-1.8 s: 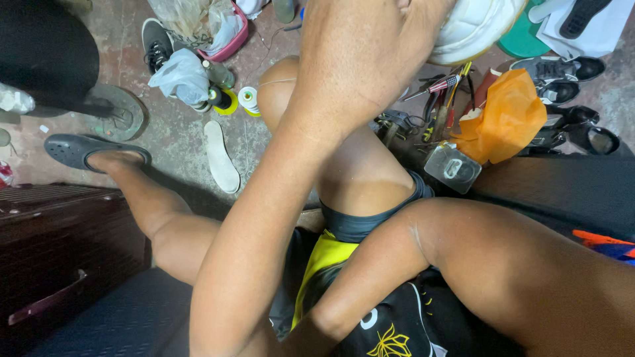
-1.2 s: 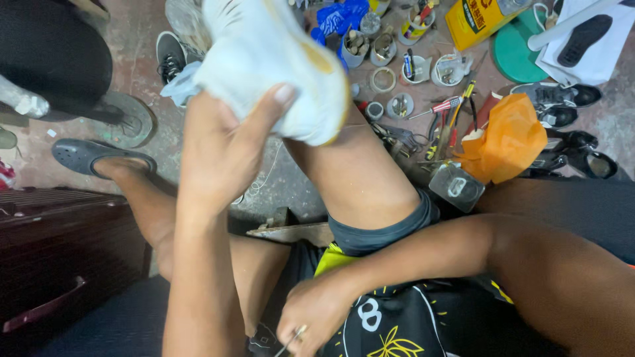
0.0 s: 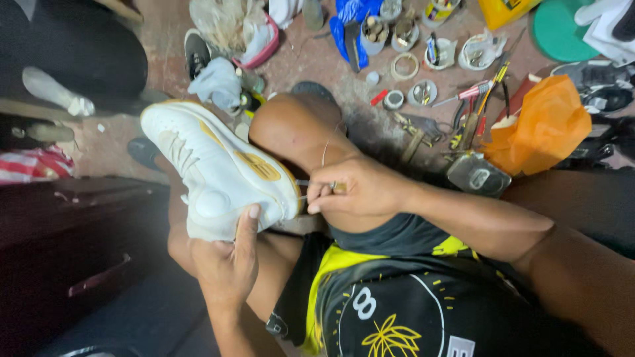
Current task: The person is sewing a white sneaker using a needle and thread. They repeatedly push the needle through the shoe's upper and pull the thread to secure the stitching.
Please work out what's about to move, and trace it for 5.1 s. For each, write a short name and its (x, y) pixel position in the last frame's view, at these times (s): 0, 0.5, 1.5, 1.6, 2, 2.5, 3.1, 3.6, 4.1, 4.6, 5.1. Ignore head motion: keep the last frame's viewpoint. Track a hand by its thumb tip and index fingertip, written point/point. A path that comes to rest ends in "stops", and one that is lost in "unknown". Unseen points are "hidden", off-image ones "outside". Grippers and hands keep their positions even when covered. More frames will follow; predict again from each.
white and gold sneaker: (218, 169) (226, 182) (237, 184) (237, 184) (234, 184) (232, 180) (226, 180) (229, 170) (231, 171) (246, 174) (255, 178)
sewing awl with brass handle: (332, 187) hidden hidden hidden hidden hidden hidden hidden hidden (340, 165) (350, 165)
white sewing thread: (325, 151) (315, 168) (330, 148) (330, 148) (330, 148) (330, 148) (330, 148) (330, 148) (330, 148) (301, 197) (274, 241)
left hand: (254, 209)/(242, 197) (265, 202)/(260, 195) (281, 213)/(256, 198) (281, 212)/(255, 198) (281, 210)/(256, 198) (281, 206)/(257, 196) (283, 209)/(253, 193) (284, 203)/(269, 191) (283, 210)/(272, 199) (269, 243)/(261, 235) (276, 249)/(275, 251)
right hand: (315, 212)/(311, 198) (361, 130)/(354, 134) (326, 198)/(303, 187) (328, 199)/(304, 188) (328, 198)/(302, 189) (327, 207)/(304, 190) (330, 201)/(307, 194) (314, 204)/(308, 195) (305, 209)/(293, 194) (332, 180)/(330, 170) (339, 176)/(338, 170)

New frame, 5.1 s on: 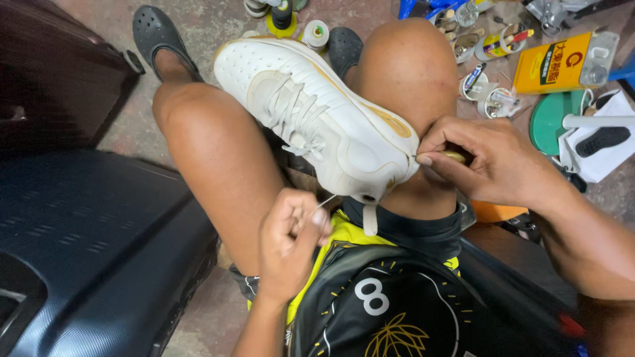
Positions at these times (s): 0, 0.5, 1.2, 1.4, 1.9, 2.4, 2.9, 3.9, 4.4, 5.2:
white and gold sneaker: (319, 117) (331, 130) (313, 136) (313, 127) (313, 110) (308, 115) (295, 130) (326, 109) stops
sewing awl with brass handle: (446, 156) (441, 161) hidden hidden hidden hidden hidden (404, 183) (400, 165) (394, 134)
white sewing thread: (326, 200) (368, 177) (432, 143) (451, 133) (441, 128) (421, 147) (401, 165) (384, 174) (387, 175) (383, 172)
left hand: (322, 210)/(319, 211) (336, 203)/(342, 200) (357, 194)/(364, 176) (355, 192)/(361, 176) (352, 181)/(355, 164) (348, 187)/(353, 167) (294, 209)/(295, 193) (365, 195)/(366, 154) (406, 205)/(363, 137) (414, 220)/(352, 140)
right hand: (427, 161)/(427, 154) (418, 174)/(415, 159) (415, 189)/(416, 179) (416, 185)/(417, 174) (424, 185)/(424, 166) (411, 176)/(424, 148) (430, 169)/(463, 146) (407, 195)/(411, 180) (415, 153)/(416, 142) (395, 152)/(383, 117)

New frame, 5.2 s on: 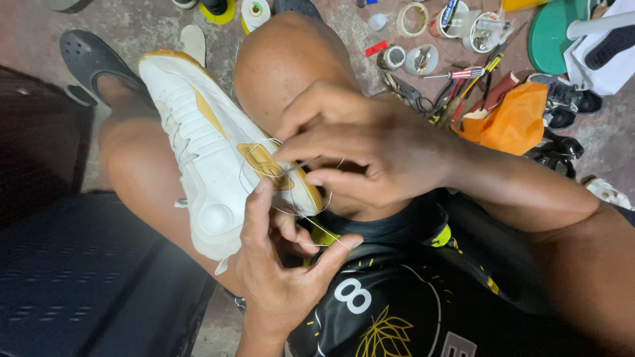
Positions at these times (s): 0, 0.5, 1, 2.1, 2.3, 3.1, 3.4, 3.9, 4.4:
white and gold sneaker: (218, 159) (218, 159) (218, 159) (225, 158) (228, 160) (227, 153) (229, 148) (229, 147) (224, 151)
sewing awl with brass handle: (303, 165) (243, 204) hidden (346, 184) (325, 187) (358, 194) (357, 193) (356, 187) (349, 200)
white sewing thread: (298, 210) (311, 223) (342, 139) (340, 131) (339, 133) (360, 140) (204, 267) (364, 137) (361, 138)
left hand: (357, 239)/(261, 180) (350, 244)/(253, 200) (350, 237)/(266, 196) (219, 248)/(215, 231) (239, 232)/(231, 204) (252, 245)/(245, 254) (177, 277)/(172, 302) (272, 233)/(276, 220) (292, 229)/(287, 199)
right hand: (313, 180)/(282, 152) (264, 203)/(245, 189) outside/(449, 2) (336, 224)/(304, 171) (312, 226)/(294, 170) (329, 221)/(322, 177) (331, 214)/(326, 172) (328, 215)/(320, 169) (325, 221)/(313, 176)

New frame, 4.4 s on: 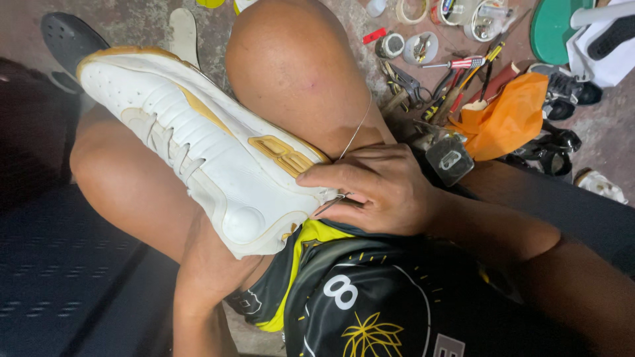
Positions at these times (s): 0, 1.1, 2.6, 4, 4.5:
white and gold sneaker: (210, 147) (211, 140) (224, 153) (207, 149) (201, 143)
sewing awl with brass handle: (342, 199) (394, 169) hidden hidden hidden
white sewing thread: (355, 134) (348, 185) (318, 146) (332, 139) (332, 139)
left hand: (284, 228)/(278, 196) (269, 225)/(270, 204) (268, 255)/(271, 226) (282, 215)/(266, 193) (280, 215)/(271, 196)
right hand: (318, 220)/(304, 174) (364, 187)/(383, 187) (353, 120)/(339, 139) (351, 206)/(317, 189) (342, 223)/(329, 210)

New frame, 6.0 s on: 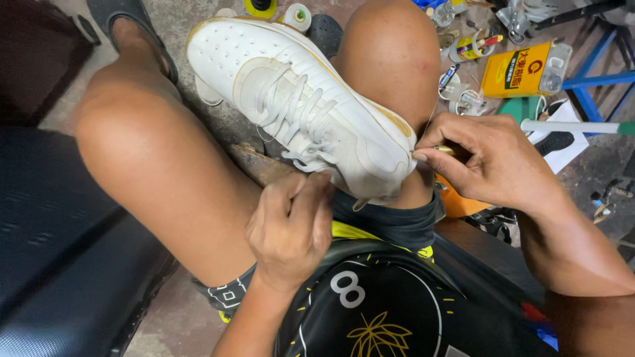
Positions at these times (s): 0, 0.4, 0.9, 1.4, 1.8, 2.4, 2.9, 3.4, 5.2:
white and gold sneaker: (303, 107) (310, 115) (320, 130) (315, 129) (308, 112) (293, 120) (279, 131) (326, 97) (326, 97)
sewing awl with brass handle: (439, 150) (436, 152) (413, 168) hidden hidden hidden (454, 147) (416, 157) hidden
white sewing thread: (430, 119) (429, 119) (429, 120) (411, 125) (412, 116) (394, 159) (388, 158) (400, 148) (368, 167)
left hand: (326, 185)/(321, 171) (330, 206)/(327, 204) (329, 197)/(335, 180) (332, 190)/(337, 167) (328, 190)/(333, 172) (325, 194)/(328, 175) (261, 214)/(247, 197) (386, 165)/(381, 157) (398, 214)/(342, 130)
right hand: (420, 156)/(423, 151) (416, 160)/(419, 153) (405, 174)/(418, 167) (404, 187)/(399, 167) (404, 181)/(407, 163) (392, 168)/(434, 146) (416, 157)/(454, 138) (395, 183)/(414, 153) (561, 67)/(554, 72)

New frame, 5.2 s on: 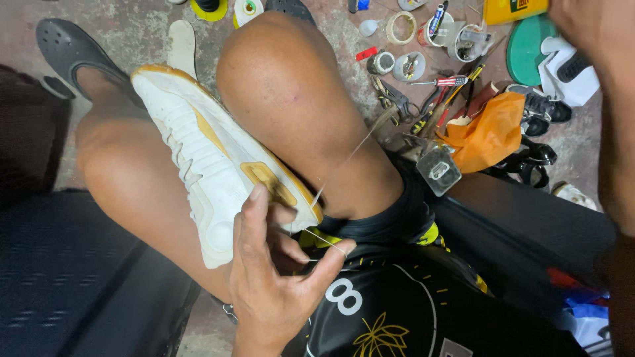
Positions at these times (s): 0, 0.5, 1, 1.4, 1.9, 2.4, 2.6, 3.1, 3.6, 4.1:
white and gold sneaker: (216, 164) (216, 164) (233, 174) (207, 148) (207, 145) (212, 152) (210, 157) (207, 159) (206, 152) (194, 143)
sewing awl with brass handle: hidden hidden (320, 194) (350, 186) (350, 188) (349, 185) (345, 191) (364, 179) (385, 175) (336, 194)
white sewing thread: (332, 178) (344, 160) (361, 133) (338, 190) (185, 260) hidden hidden hidden (341, 190) (344, 133)
left hand: (347, 244)/(253, 186) (321, 260)/(248, 222) (248, 235)/(249, 222) (291, 241)/(292, 215) (147, 276)/(149, 314) (280, 236)/(281, 221) (272, 238)/(269, 222) (279, 238)/(263, 222) (274, 243)/(258, 219) (303, 226)/(298, 204)
right hand: (538, 7)/(532, 14) (352, 219)/(320, 198) (319, 238)/(295, 171) (327, 218)/(318, 160) (321, 218)/(311, 164) (325, 221)/(307, 163) (321, 224)/(306, 169) (354, 224)/(335, 138) (355, 195)/(376, 186) (300, 210)/(319, 208)

